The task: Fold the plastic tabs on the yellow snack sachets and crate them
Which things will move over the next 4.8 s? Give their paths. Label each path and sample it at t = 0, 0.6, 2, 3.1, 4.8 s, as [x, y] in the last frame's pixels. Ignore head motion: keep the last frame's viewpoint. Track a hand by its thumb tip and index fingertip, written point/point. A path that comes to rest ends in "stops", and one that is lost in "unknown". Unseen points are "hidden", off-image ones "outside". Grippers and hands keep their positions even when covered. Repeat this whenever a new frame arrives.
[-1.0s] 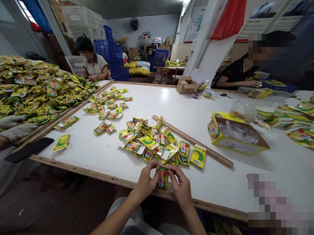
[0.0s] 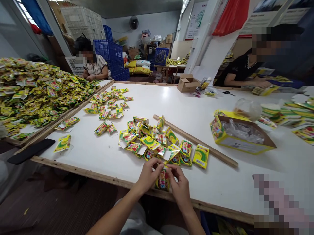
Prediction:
yellow snack sachet: [150, 142] [150, 142] [148, 136] [160, 181] hidden
left hand: [164, 164]/[165, 167] [166, 163]/[166, 166] [149, 136]/[152, 136] [161, 171]/[162, 168] [137, 150]/[139, 140]
right hand: [167, 170]/[167, 168] [167, 170]/[167, 166] [226, 205]/[225, 197] [166, 172]/[163, 168] [196, 197]/[193, 192]

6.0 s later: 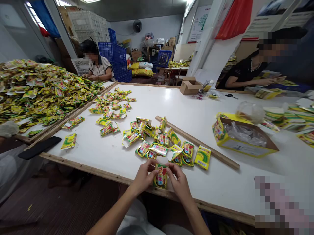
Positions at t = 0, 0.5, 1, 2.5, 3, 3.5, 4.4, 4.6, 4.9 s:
yellow snack sachet: [159, 149] [159, 149] [159, 149] [161, 151] [165, 164] [166, 176] [165, 179] [166, 180] [236, 219]
left hand: [159, 170]/[159, 165] [160, 168]/[162, 166] [161, 164]/[162, 164] [157, 157]/[160, 146] [170, 172]/[160, 153] [166, 169]/[168, 170] [167, 169]/[169, 168] [166, 171]/[169, 169] [169, 165]/[167, 155]

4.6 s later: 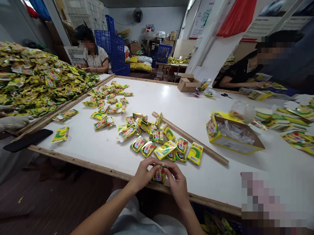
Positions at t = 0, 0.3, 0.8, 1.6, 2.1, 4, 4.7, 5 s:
yellow snack sachet: [159, 174] [222, 210] hidden hidden hidden hidden hidden hidden
yellow snack sachet: [165, 149] [166, 150] [166, 161] [161, 173] [160, 172] hidden hidden hidden
yellow snack sachet: [148, 149] [148, 149] [148, 149] [148, 149] [148, 149] [149, 148] [157, 166] [157, 171]
left hand: [160, 166]/[163, 164] [163, 160]/[162, 150] [159, 162]/[157, 151] [150, 166]/[150, 159] [153, 165]/[151, 158] [151, 154]/[150, 144] [155, 168]/[151, 154] [156, 167]/[157, 161]
right hand: [167, 169]/[165, 166] [223, 196]/[220, 192] [178, 174]/[177, 167] [161, 165]/[160, 159] [161, 166]/[164, 155] unknown

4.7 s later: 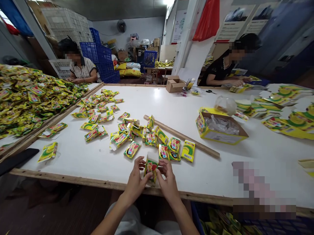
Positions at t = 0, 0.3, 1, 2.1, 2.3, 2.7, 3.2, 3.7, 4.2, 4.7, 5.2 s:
yellow snack sachet: [151, 170] [151, 175] [151, 176] [216, 206] hidden hidden hidden hidden hidden hidden hidden
yellow snack sachet: [132, 149] [132, 149] [132, 149] [134, 149] [137, 153] [147, 168] [151, 174] [149, 176] [149, 174] [156, 178] hidden
left hand: [150, 172]/[144, 158] [150, 171]/[151, 164] [150, 167]/[151, 166] [135, 154]/[132, 144] [137, 159]/[134, 148] [151, 179]/[143, 162] [148, 168]/[149, 165] [146, 166]/[145, 160] [148, 163]/[149, 163] [145, 164]/[147, 161] [122, 150]/[119, 140]
right hand: [157, 168]/[159, 160] [157, 169]/[155, 163] [154, 166]/[153, 165] [216, 194]/[215, 192] [211, 193]/[211, 192] [155, 167]/[157, 159] [154, 168]/[153, 163] [154, 166]/[153, 162] [153, 164]/[153, 163] [163, 172]/[162, 171] [184, 185]/[182, 182]

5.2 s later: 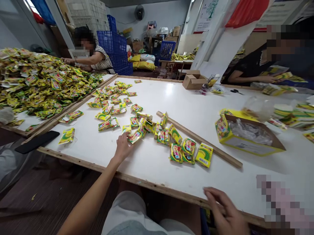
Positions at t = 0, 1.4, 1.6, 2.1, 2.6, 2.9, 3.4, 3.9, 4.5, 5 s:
yellow snack sachet: [134, 137] [160, 174] [161, 174] [185, 187] hidden hidden hidden hidden hidden hidden
yellow snack sachet: [127, 130] [127, 130] [127, 130] [127, 130] [129, 138] [157, 167] [160, 175] [160, 175] [159, 173] [192, 191]
left hand: [133, 144]/[132, 134] [161, 163]/[163, 162] [161, 160]/[162, 160] [149, 153]/[148, 147] [129, 138]/[132, 137] [154, 155]/[157, 156] [159, 156]/[157, 150] [160, 163]/[160, 158] [161, 160]/[162, 161] [154, 150]/[153, 144]
right hand: [201, 192]/[198, 188] [166, 165]/[165, 163] [166, 162]/[165, 161] [192, 179]/[189, 176] [201, 192]/[199, 187] [166, 170]/[167, 164] [166, 169]/[167, 164] [166, 162]/[166, 159] [164, 162]/[164, 162] [199, 182]/[196, 178]

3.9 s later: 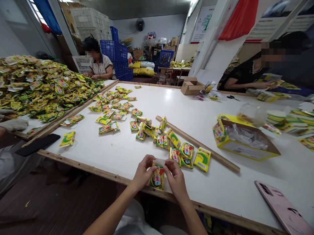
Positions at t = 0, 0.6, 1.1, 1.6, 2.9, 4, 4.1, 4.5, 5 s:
yellow snack sachet: [158, 176] [157, 175] [188, 193] hidden hidden hidden hidden hidden hidden
yellow snack sachet: [141, 133] [141, 133] [141, 133] [140, 145] [139, 157] [166, 178] [164, 179] [165, 178] [194, 192]
left hand: [159, 166]/[159, 161] [159, 163]/[160, 164] [152, 153]/[152, 147] [140, 150]/[135, 142] [139, 165]/[138, 152] [164, 167]/[166, 164] [165, 168]/[166, 167] [165, 164]/[166, 164] [160, 166]/[160, 161]
right hand: [165, 165]/[164, 162] [163, 165]/[162, 166] [196, 185]/[194, 181] [184, 192]/[182, 190] [162, 174]/[162, 174] [172, 167]/[170, 164] [170, 169]/[169, 166] [169, 165]/[169, 165] [197, 182]/[195, 180]

